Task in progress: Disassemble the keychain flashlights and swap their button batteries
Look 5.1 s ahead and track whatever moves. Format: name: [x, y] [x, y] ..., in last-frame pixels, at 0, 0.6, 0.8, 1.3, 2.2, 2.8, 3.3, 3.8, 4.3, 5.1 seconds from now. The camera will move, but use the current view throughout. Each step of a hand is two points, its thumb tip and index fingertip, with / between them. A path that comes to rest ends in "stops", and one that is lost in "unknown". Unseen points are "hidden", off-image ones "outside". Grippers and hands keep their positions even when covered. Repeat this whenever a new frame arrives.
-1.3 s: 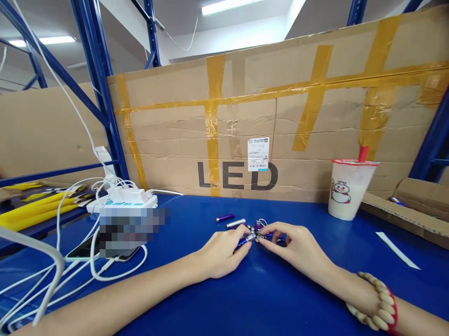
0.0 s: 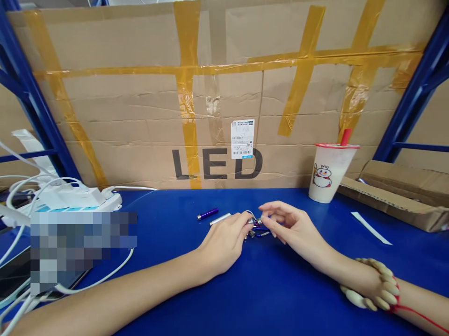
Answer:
blue keychain flashlight with silver cap: [253, 222] [257, 230] [258, 233] [256, 230] [253, 220] [254, 226] [254, 231] stops
left hand: [250, 223]/[253, 228] [256, 232]/[262, 232] [256, 233]/[262, 232] [254, 234]/[260, 229] [249, 222]/[257, 218] [253, 226]/[260, 226] [255, 231]/[260, 234] [254, 232]/[258, 233] [253, 230]/[261, 229] [254, 230]/[258, 235]
right hand: [260, 217]/[257, 212] [259, 230]/[262, 222] [258, 237]/[268, 237] [256, 234]/[268, 241] [260, 220]/[260, 215] [265, 223]/[262, 224] [260, 230]/[263, 231] [259, 233]/[265, 236] [257, 229]/[263, 237] [261, 231]/[263, 233]

